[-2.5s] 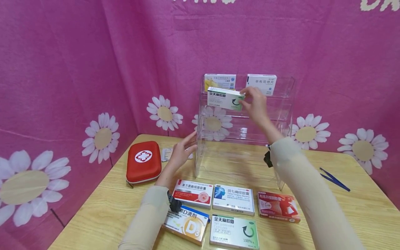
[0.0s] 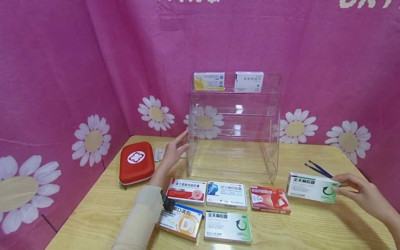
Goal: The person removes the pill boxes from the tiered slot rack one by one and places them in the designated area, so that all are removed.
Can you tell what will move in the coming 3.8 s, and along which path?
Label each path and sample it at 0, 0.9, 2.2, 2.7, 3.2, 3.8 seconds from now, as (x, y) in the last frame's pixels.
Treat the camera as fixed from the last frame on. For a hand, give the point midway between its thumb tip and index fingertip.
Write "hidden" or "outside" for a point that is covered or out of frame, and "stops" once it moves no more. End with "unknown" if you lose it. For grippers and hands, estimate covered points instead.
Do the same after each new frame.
white and green pill box: (312, 188) (314, 200) (309, 201) stops
right hand: (330, 184) (324, 190) (315, 170) (290, 124) (270, 85) (256, 80)

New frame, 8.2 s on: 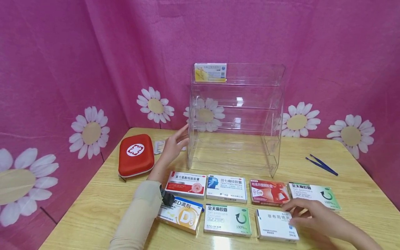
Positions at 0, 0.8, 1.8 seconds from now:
right hand: (284, 211) (256, 121) (223, 72)

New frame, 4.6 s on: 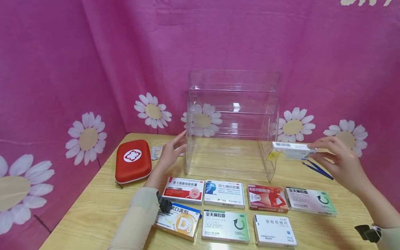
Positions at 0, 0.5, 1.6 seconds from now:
yellow and white pill box: (291, 151) (309, 186) (320, 227)
right hand: (307, 152) (327, 185) (332, 216)

